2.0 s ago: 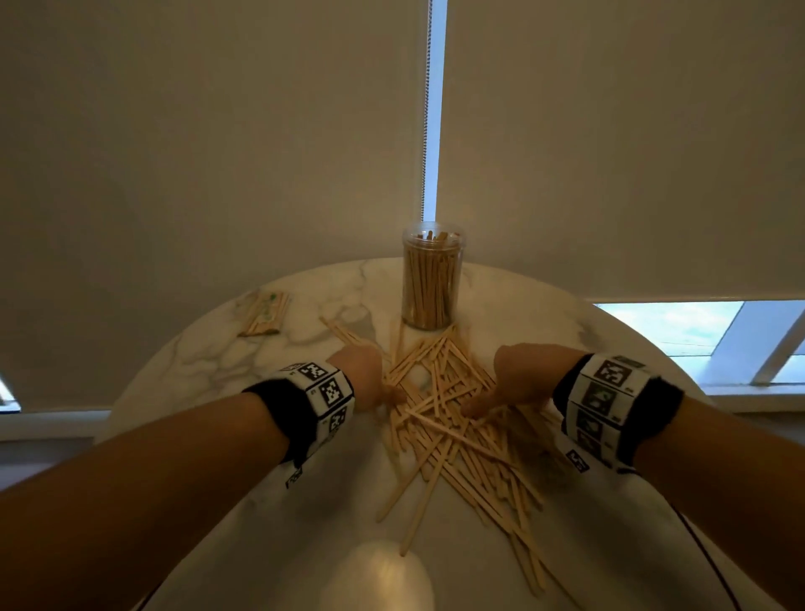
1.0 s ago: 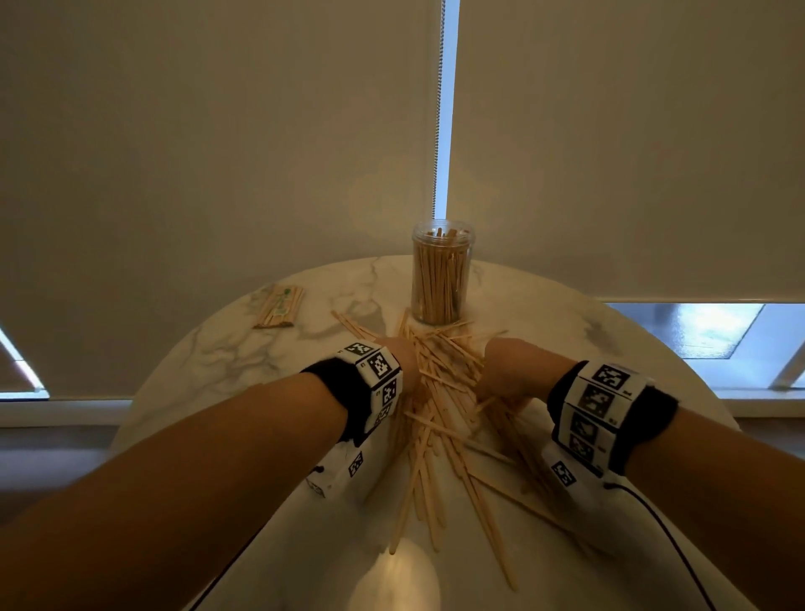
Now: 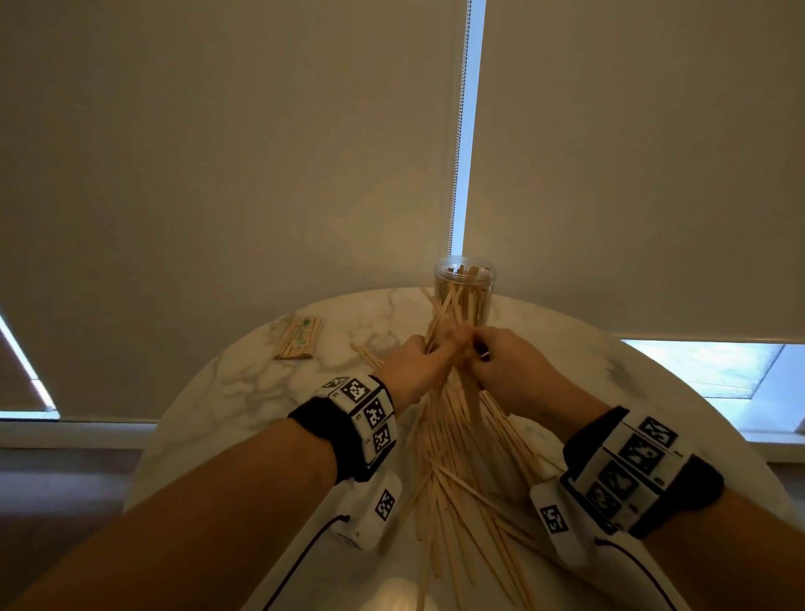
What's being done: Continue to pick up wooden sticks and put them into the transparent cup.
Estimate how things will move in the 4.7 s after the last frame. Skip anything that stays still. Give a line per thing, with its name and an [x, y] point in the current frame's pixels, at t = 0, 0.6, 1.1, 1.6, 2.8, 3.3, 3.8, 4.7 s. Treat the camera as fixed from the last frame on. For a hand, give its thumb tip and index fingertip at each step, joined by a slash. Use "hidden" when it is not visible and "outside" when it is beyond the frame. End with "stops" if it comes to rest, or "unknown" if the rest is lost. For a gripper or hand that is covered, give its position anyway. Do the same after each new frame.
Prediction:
bundle of wooden sticks: [450, 353] [412, 319] [459, 265] [513, 248] [382, 237] [386, 245] [371, 257] [401, 265]
left hand: [466, 319]/[443, 353] [413, 300]/[425, 313] [462, 255]/[488, 287] [520, 273]/[526, 282] [383, 203]/[402, 235] [387, 212]/[406, 240] [364, 216]/[383, 246] [404, 220]/[425, 250]
right hand: [452, 350]/[451, 355] [451, 337]/[461, 297] [479, 272]/[479, 272] [496, 233]/[552, 157] [425, 328]/[422, 337] [439, 318]/[433, 335] [519, 292]/[512, 317] [472, 280]/[469, 309]

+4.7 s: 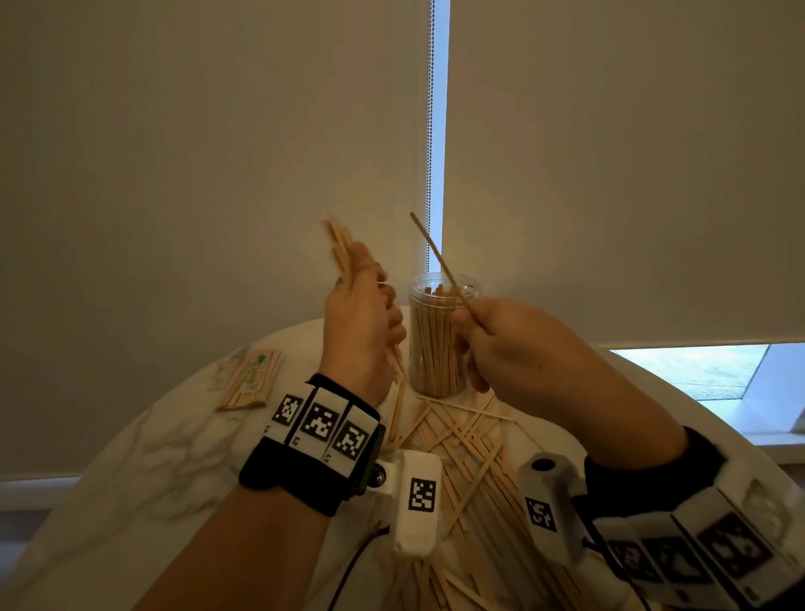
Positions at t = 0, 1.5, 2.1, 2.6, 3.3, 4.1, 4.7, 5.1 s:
bundle of wooden sticks: [362, 292] [462, 342] [466, 296] [440, 312] [452, 313] [441, 285] [439, 314] [441, 325]
left hand: [362, 234]/[391, 271] [497, 377]/[488, 281] [387, 221]/[429, 258] [450, 268]/[439, 283] [426, 263]/[443, 302] [464, 329]/[418, 289] stops
right hand: [453, 308]/[452, 346] [456, 309]/[473, 350] [522, 248]/[528, 307] [455, 282]/[477, 317] [489, 267]/[499, 327] [430, 260]/[453, 264] [424, 271]/[445, 282] [419, 274]/[430, 285]

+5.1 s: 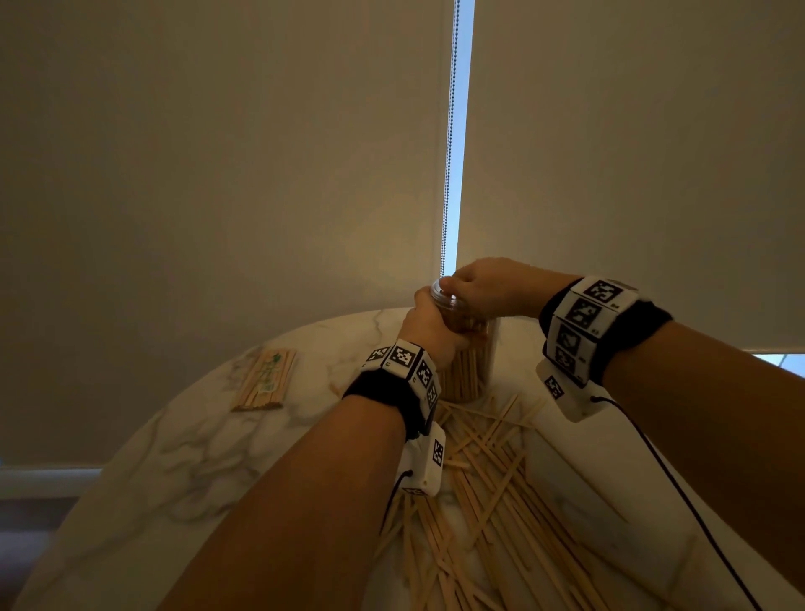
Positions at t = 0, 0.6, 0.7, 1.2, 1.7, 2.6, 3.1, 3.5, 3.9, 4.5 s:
bundle of wooden sticks: hidden hidden hidden [486, 537] [483, 583] [488, 558] [547, 549] [533, 468] [445, 402] [389, 352]
left hand: [483, 339]/[436, 294] [412, 443]/[363, 432] [432, 475]/[373, 463] [477, 527]/[408, 509] [453, 578]/[383, 550] [417, 556]/[395, 534] [399, 475]/[396, 495] [418, 421]/[411, 441] [471, 347]/[472, 402] [395, 334]/[407, 358]
right hand: [443, 277]/[452, 288] [446, 276]/[478, 295] [430, 299]/[474, 325] [509, 439]/[563, 462] [490, 571]/[552, 555] [555, 580]/[583, 596] [584, 556]/[599, 572] [543, 461]/[552, 488] [462, 440]/[455, 445] [448, 394]/[453, 385]

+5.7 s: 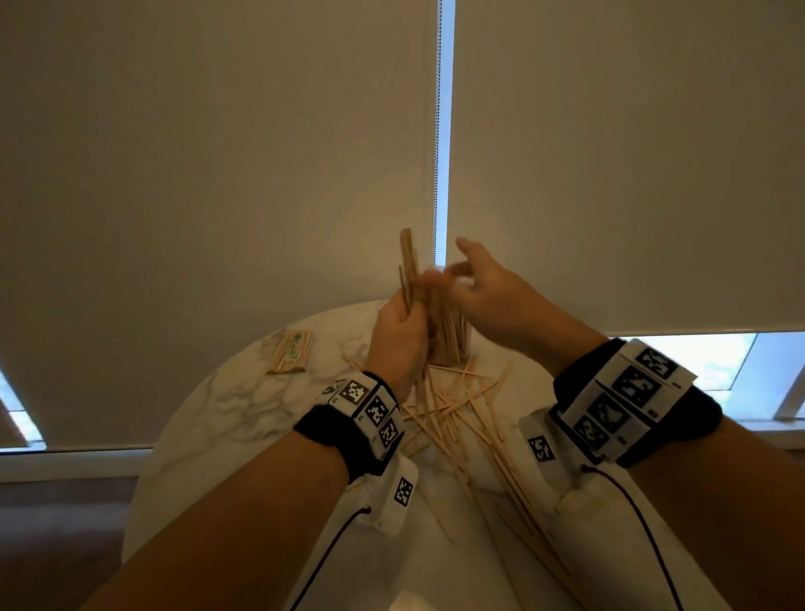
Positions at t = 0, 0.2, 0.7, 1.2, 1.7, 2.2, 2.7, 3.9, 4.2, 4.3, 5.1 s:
bundle of wooden sticks: [413, 302] [387, 292] [323, 286] [410, 325] [449, 354] [460, 379] [452, 364] [471, 250] [453, 270] [449, 274] [449, 296]
left hand: [424, 274]/[439, 306] [396, 263]/[404, 295] [320, 256]/[339, 276] [427, 306]/[433, 335] [489, 369]/[474, 383] [497, 417]/[493, 356] [418, 313]/[443, 338] [465, 301]/[401, 272] [471, 302]/[421, 275] [470, 304]/[427, 276] [467, 306]/[427, 279]
right hand: [424, 273]/[444, 243] [418, 434]/[415, 401] [430, 400]/[449, 442] [421, 394]/[428, 407] [444, 309]/[455, 339] [442, 359]/[471, 383] [497, 325]/[517, 372] [483, 215]/[506, 235] [443, 245]/[470, 246] [439, 252]/[463, 251] [437, 274]/[445, 278]

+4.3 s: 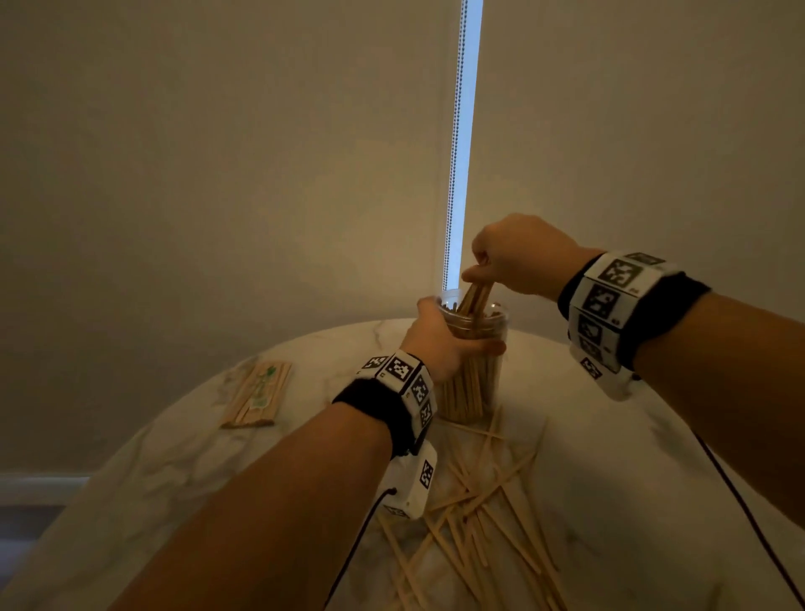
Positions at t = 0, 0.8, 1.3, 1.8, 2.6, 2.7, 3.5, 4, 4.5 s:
bundle of wooden sticks: [474, 302] [471, 330] [469, 336] hidden hidden hidden hidden hidden hidden
bundle of wooden sticks: hidden hidden hidden [452, 529] [452, 529] [452, 529] [445, 495] [457, 500] [428, 480]
left hand: [503, 345]/[442, 301] [498, 348]/[442, 304] [497, 347]/[443, 306] [423, 403]/[425, 390] [374, 471]/[355, 470] [355, 496]/[302, 512] [448, 559]/[430, 542] outside [412, 490]/[433, 509]
right hand: [461, 271]/[494, 271] [457, 300]/[466, 305] [438, 298]/[465, 316] [490, 409]/[490, 425] [532, 516]/[561, 517] [528, 558]/[612, 595] outside/[496, 581] [510, 604]/[530, 589] [538, 589]/[542, 571]

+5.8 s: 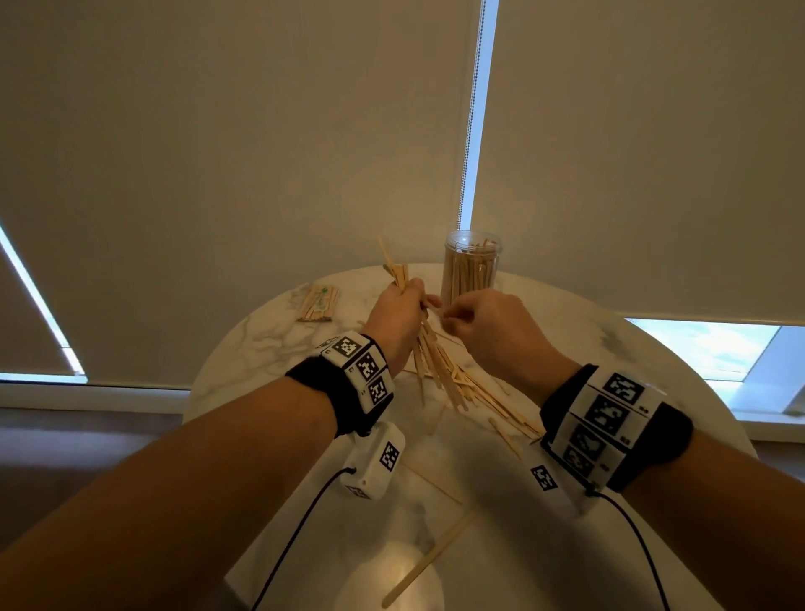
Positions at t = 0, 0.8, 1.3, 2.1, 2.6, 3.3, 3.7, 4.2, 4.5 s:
bundle of wooden sticks: [418, 321] [408, 301] [444, 339] [422, 272] [437, 268] [445, 265] [450, 277] [445, 278] [492, 253]
left hand: [414, 278]/[429, 292] [427, 255]/[421, 289] [476, 310]/[483, 316] [394, 185]/[409, 229] [418, 200]/[434, 229] [423, 200]/[441, 218] [433, 219]/[440, 210] [410, 234]/[414, 224] [424, 249]/[430, 246]
right hand: [441, 315]/[437, 318] [429, 358]/[434, 336] [435, 256]/[436, 290] [429, 301]/[445, 313] [441, 291]/[449, 301] [451, 279]/[465, 299] [454, 279]/[474, 303] [475, 242]/[464, 270] [530, 228]/[518, 252]

